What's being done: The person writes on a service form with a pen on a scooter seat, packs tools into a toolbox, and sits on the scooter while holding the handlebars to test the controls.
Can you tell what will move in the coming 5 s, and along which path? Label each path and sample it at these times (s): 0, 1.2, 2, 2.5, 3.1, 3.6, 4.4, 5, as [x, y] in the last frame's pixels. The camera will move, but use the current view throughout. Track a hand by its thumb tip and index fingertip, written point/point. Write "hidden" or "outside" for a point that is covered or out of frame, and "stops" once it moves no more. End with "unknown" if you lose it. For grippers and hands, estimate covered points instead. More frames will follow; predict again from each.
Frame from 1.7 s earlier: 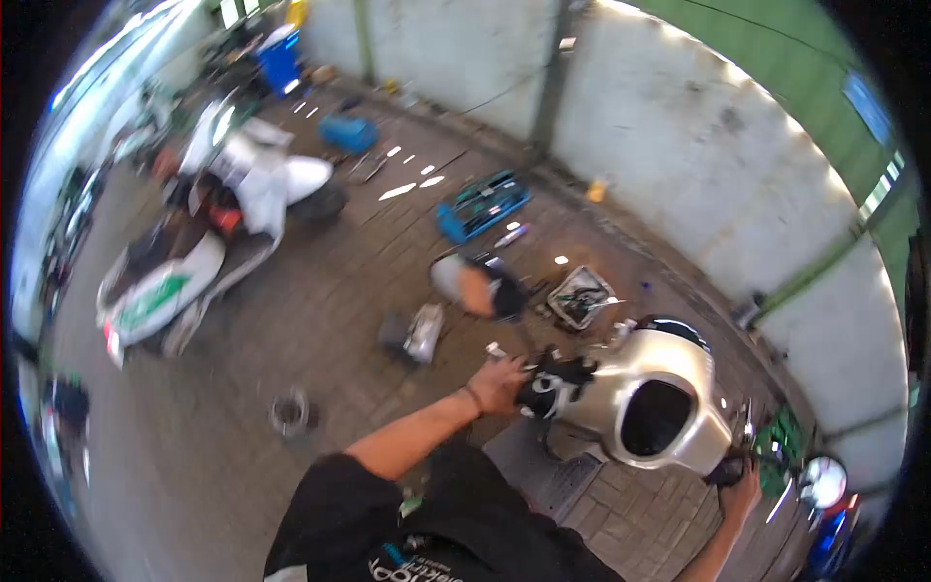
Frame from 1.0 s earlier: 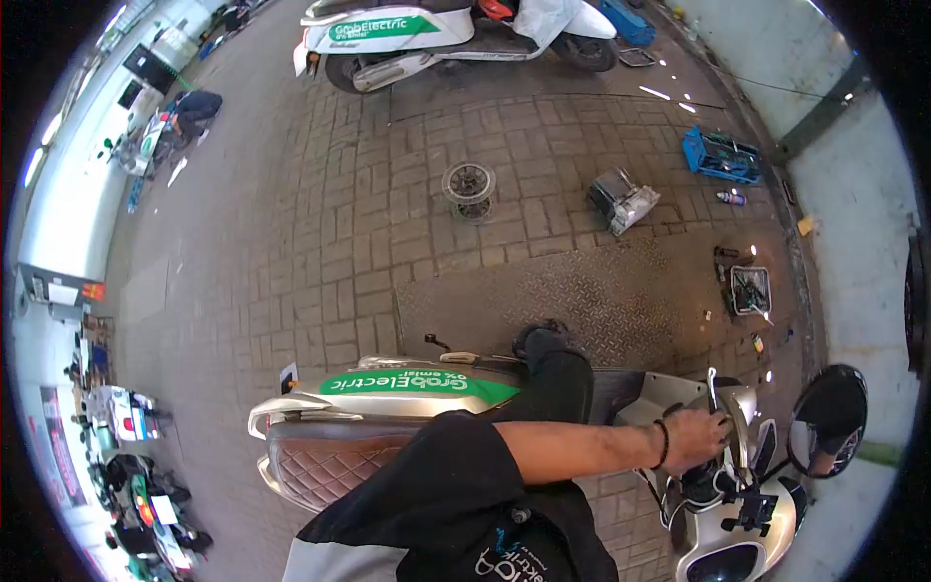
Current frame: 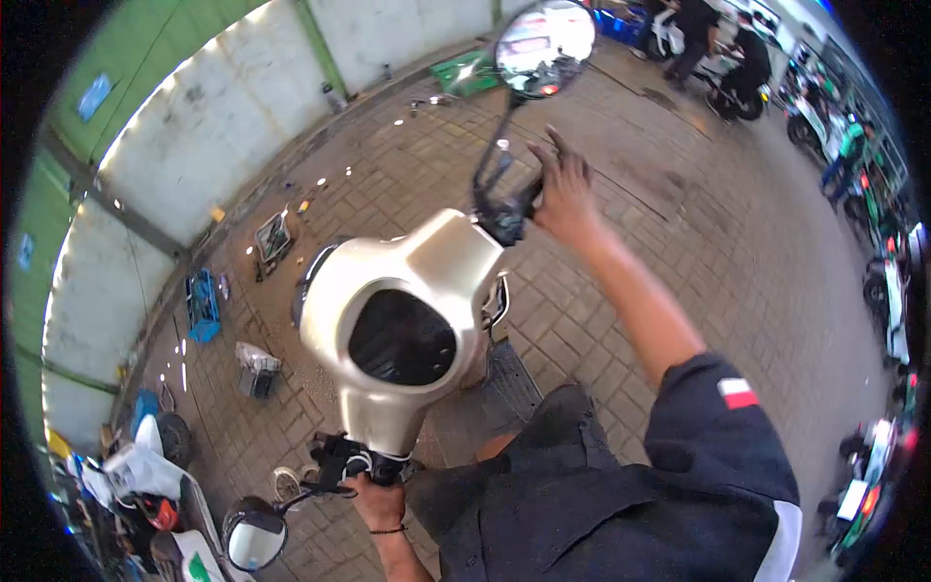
champagne-gold electric scooter: [444, 371] [590, 455] [607, 477] [587, 488] [586, 492] stops
left hand: [390, 474]/[372, 464] [434, 498]/[419, 473] [441, 509]/[434, 471] [414, 509]/[396, 477] [421, 527]/[403, 503] [426, 525]/[401, 501] [429, 525]/[409, 505] [422, 521]/[397, 495]
right hand: [522, 203]/[524, 152] [661, 444]/[676, 425] [722, 428]/[731, 397] [713, 445]/[721, 411] [715, 421]/[722, 383] [715, 426]/[723, 384] [713, 431]/[721, 387] [714, 423]/[724, 391]

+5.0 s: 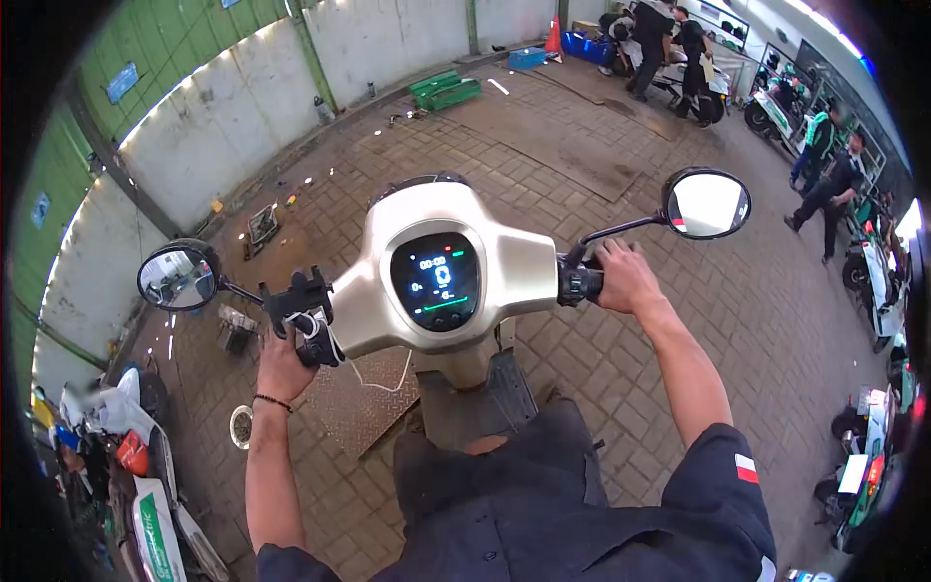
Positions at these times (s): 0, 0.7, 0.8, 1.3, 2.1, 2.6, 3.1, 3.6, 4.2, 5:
left hand: [313, 358]/[294, 315] [341, 368]/[306, 348] [338, 368]/[306, 346] [342, 372]/[304, 340] [314, 340]/[305, 343] [322, 346]/[305, 342] [325, 351]/[305, 338] [336, 373]/[305, 341] [339, 368]/[306, 337] [340, 366]/[303, 332]
right hand: [597, 290]/[601, 258] [599, 294]/[594, 249] [598, 292]/[592, 250] [597, 293]/[593, 253] [598, 290]/[589, 251] [568, 316]/[583, 262] [567, 314]/[585, 262] [570, 310]/[588, 260] [565, 309]/[585, 259] [578, 313]/[586, 260]

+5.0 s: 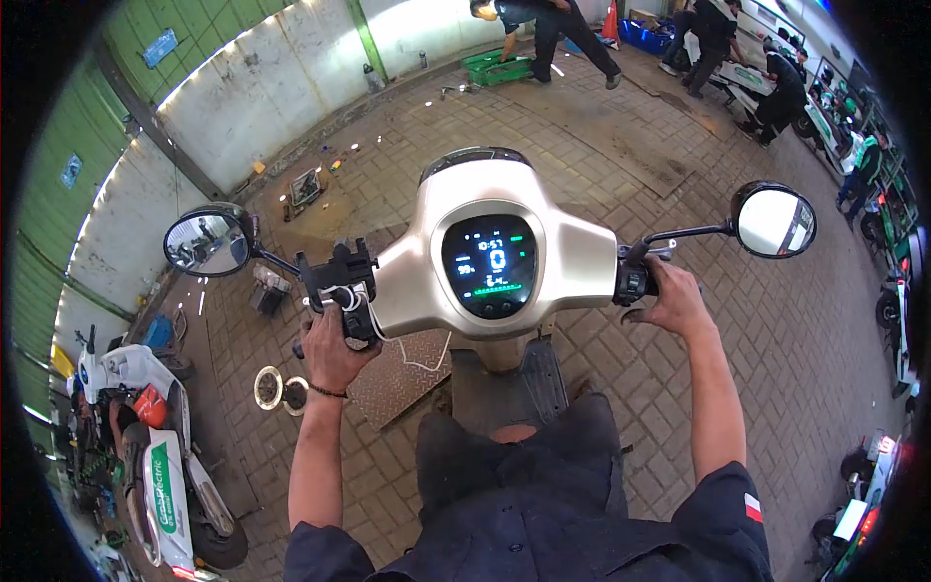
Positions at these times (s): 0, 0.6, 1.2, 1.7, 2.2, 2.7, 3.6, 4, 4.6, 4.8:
left hand: [376, 342]/[340, 303] [376, 346]/[341, 310] [351, 342]/[341, 305] stops
right hand: [629, 314]/[644, 259] [647, 286]/[649, 267] [654, 298]/[655, 259] [623, 318]/[646, 260] [625, 310]/[644, 258] [632, 317]/[645, 259] stops

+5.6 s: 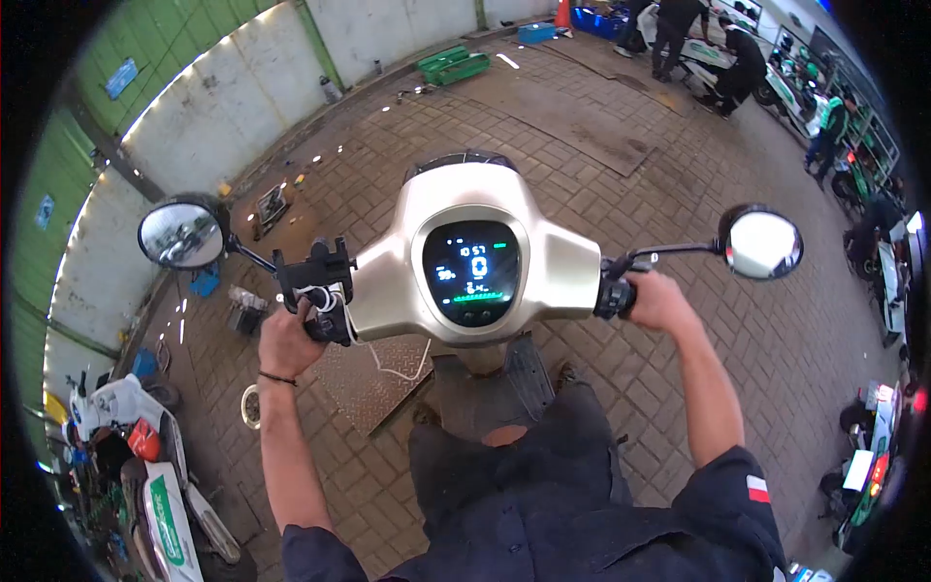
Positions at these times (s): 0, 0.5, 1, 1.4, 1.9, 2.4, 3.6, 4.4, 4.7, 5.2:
champagne-gold electric scooter: [474, 335] [465, 343] [446, 317] [459, 309] [527, 218] [603, 158] [699, 154] [725, 147] [725, 145] [729, 151]
left hand: [323, 328]/[311, 307] [316, 250]/[318, 222] [355, 194]/[371, 169] [374, 185]/[390, 157] [463, 110]/[474, 93] [556, 73]/[564, 62] [664, 69]/[666, 63] [702, 78]/[707, 75] stops
right hand: [626, 319]/[622, 289] [594, 388]/[606, 361] [538, 409]/[578, 389] [553, 415]/[587, 387] [607, 336]/[628, 321] [664, 259]/[678, 254] [724, 241]/[739, 244] [747, 224]/[756, 230] [749, 220]/[760, 225] [747, 231]/[758, 233]

